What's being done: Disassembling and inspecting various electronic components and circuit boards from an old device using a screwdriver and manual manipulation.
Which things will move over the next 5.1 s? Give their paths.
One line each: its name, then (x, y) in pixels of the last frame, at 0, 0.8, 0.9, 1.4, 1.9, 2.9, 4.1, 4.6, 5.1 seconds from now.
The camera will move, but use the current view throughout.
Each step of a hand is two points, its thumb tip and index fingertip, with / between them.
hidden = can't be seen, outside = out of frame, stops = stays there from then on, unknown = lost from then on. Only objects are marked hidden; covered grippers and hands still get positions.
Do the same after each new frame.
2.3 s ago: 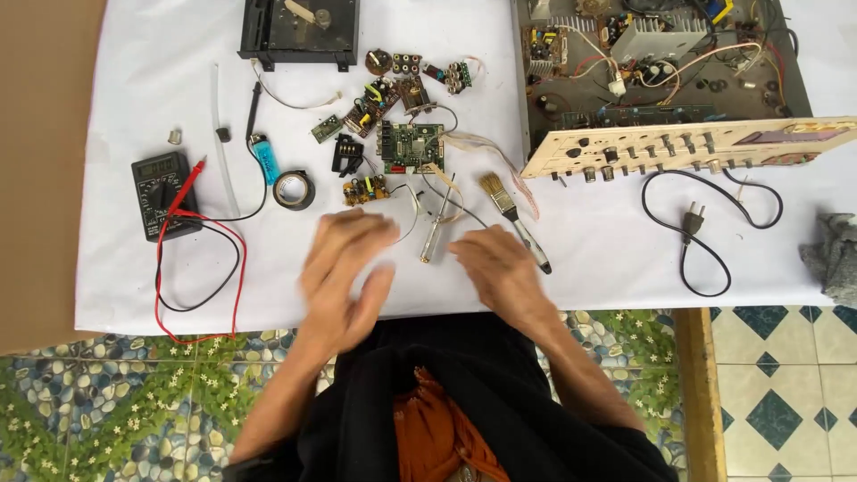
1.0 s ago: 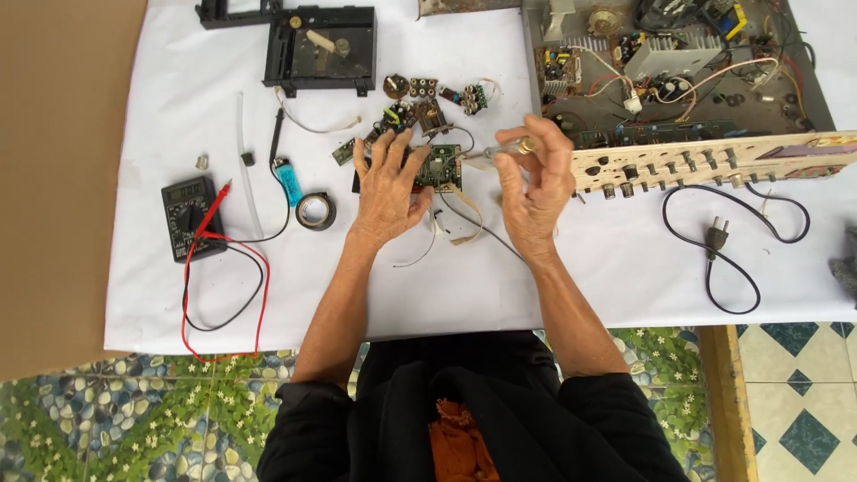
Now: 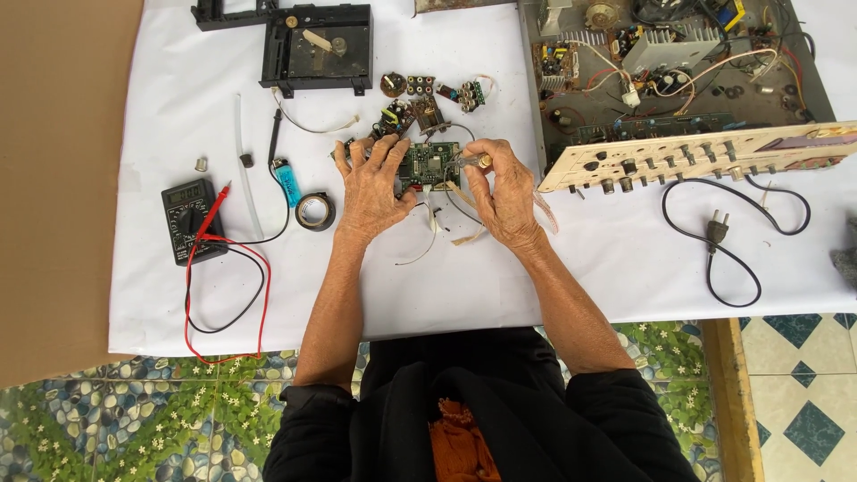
clear-handled screwdriver: (470, 161) (480, 160) (482, 160) (481, 158) (466, 165) (477, 167) (473, 174) (510, 159) (491, 173)
left hand: (405, 192)/(408, 144) (419, 193)/(415, 147) (421, 194)/(415, 140) (417, 192)/(411, 140) (418, 191)/(414, 144) (417, 176)/(414, 139) stops
right hand: (469, 162)/(470, 148) (476, 160)/(483, 148) (477, 159)/(485, 149) (483, 162)/(492, 155) (471, 166)/(479, 160) (482, 167)/(489, 163) (478, 179)/(479, 172) (520, 161)/(513, 153) (500, 168)/(495, 168)

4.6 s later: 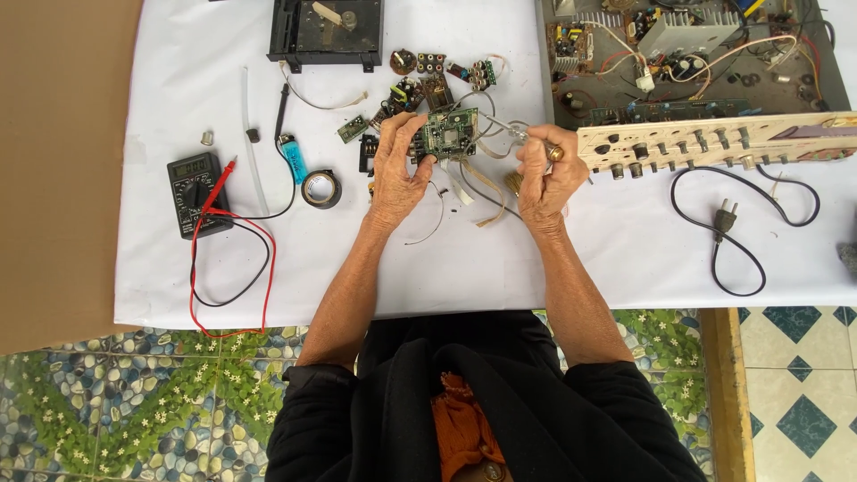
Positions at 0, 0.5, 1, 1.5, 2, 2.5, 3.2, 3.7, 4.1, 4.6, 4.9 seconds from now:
clear-handled screwdriver: (524, 137) (503, 151) (502, 152) (495, 150) (492, 152) (507, 154) (484, 162) (482, 163) (480, 164) stops
right hand: (532, 140)/(526, 132) (511, 148)/(507, 147) (511, 146)/(505, 151) (502, 146)/(499, 148) (500, 149)/(497, 151) (515, 148)/(511, 152) (488, 155)/(487, 157) (487, 157)/(485, 158) (483, 158)/(482, 161) stops

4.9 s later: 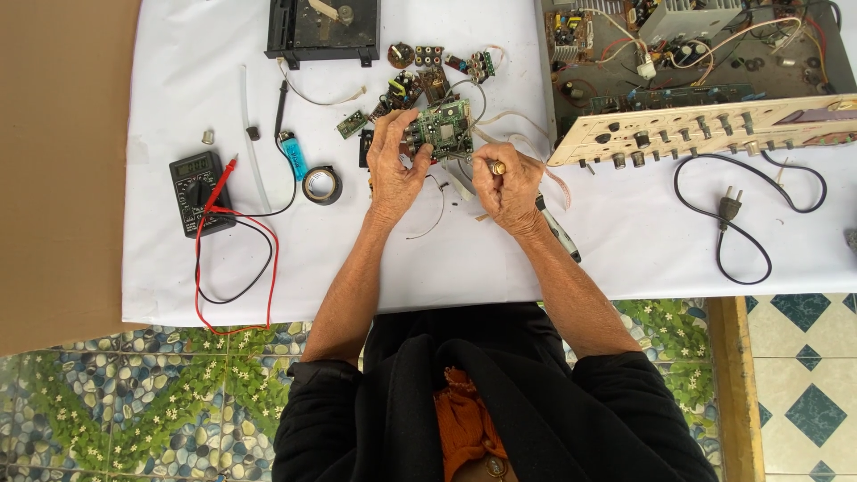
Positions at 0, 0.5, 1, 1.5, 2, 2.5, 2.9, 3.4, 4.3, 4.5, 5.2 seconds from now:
left hand: (426, 140)/(416, 109) (426, 139)/(416, 109) (425, 139)/(416, 109) (424, 138)/(417, 109) (420, 138)/(417, 111) (419, 137)/(417, 110) (419, 136)/(417, 110) (414, 135)/(415, 111) (404, 131)/(411, 112) (419, 134)/(411, 109) (417, 137)/(413, 111)

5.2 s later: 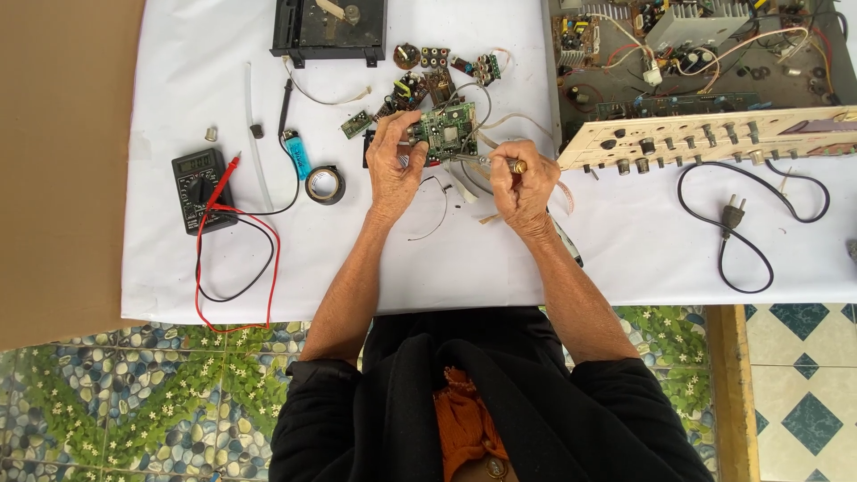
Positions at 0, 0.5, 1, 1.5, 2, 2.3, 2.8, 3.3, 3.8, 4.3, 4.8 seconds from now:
right hand: (496, 154)/(490, 160) (495, 155)/(492, 158) (491, 149)/(493, 156) (502, 147)/(499, 153) (511, 143)/(508, 152) (511, 143)/(510, 153) (510, 145)/(511, 156) (512, 144)/(511, 152) (508, 144)/(508, 152) (507, 147)/(503, 153) (504, 148)/(500, 155)

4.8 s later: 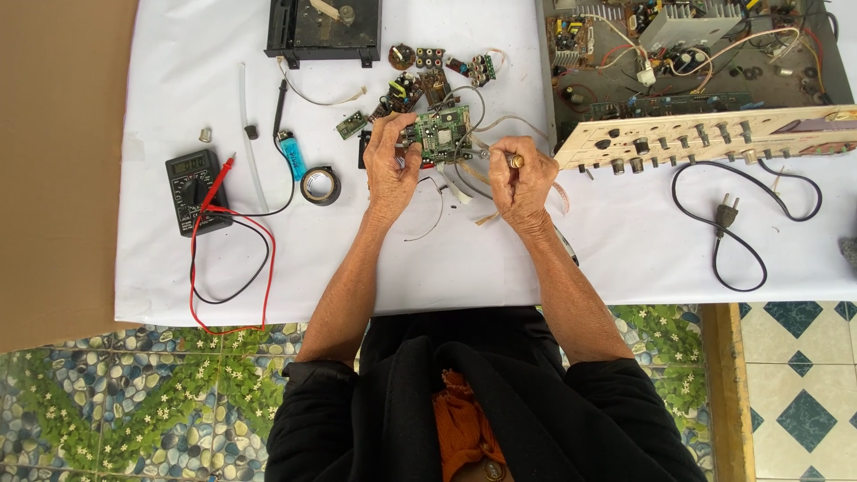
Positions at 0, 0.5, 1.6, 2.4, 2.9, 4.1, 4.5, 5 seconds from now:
clear-handled screwdriver: (491, 155) (502, 141) (463, 148) (519, 194) (522, 198) (472, 204) (452, 217) (470, 239)
small circuit board with white connectors and looped wire: (482, 68) (482, 68) (482, 68) (484, 61) (457, 36) (409, 155) (401, 162) (404, 179)
left hand: (411, 142)/(414, 116) (412, 143)/(415, 116) (419, 130)/(426, 113) (495, 90)/(502, 54) (483, 52)/(471, 24) (383, 158)/(409, 133) (380, 173)/(407, 139) (388, 191)/(410, 154)
right hand: (499, 148)/(495, 155) (512, 137)/(507, 137) (469, 170)/(462, 156) (525, 203)/(535, 198) (527, 208)/(534, 198) (468, 209)/(478, 198) (449, 230)/(452, 222) (464, 262)/(475, 249)

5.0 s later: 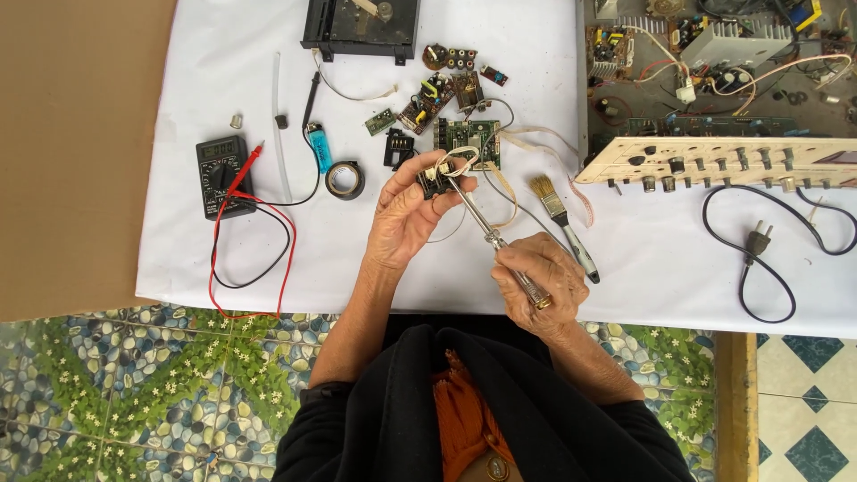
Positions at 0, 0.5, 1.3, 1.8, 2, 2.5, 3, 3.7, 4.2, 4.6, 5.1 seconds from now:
clear-handled screwdriver: (498, 244) (512, 241) (500, 246) (534, 157) (516, 148) (500, 145) (495, 146) (491, 153) (498, 166) stops
small circuit board with white connectors and looped wire: (438, 178) (444, 192) (445, 191) (446, 108) (444, 100) (447, 105) (450, 106) (449, 109) (447, 110) (445, 117) (447, 126)
left hand: (418, 189)/(442, 153) (423, 196)/(449, 168) (424, 190)/(450, 167) (421, 110)/(444, 87) (420, 99)/(441, 79) (422, 105)/(442, 90) (423, 110)/(438, 97) (426, 115)/(437, 106) (426, 113)/(442, 91) (422, 121)/(439, 99) (423, 130)/(440, 102)
right hand: (490, 266)/(502, 254) (511, 258)/(525, 254) (494, 259)/(499, 245) (531, 169)/(534, 164) (515, 159)/(521, 156) (491, 152)/(507, 147) (487, 155)/(501, 153) (483, 160)/(492, 156) (496, 175)/(505, 172) stops

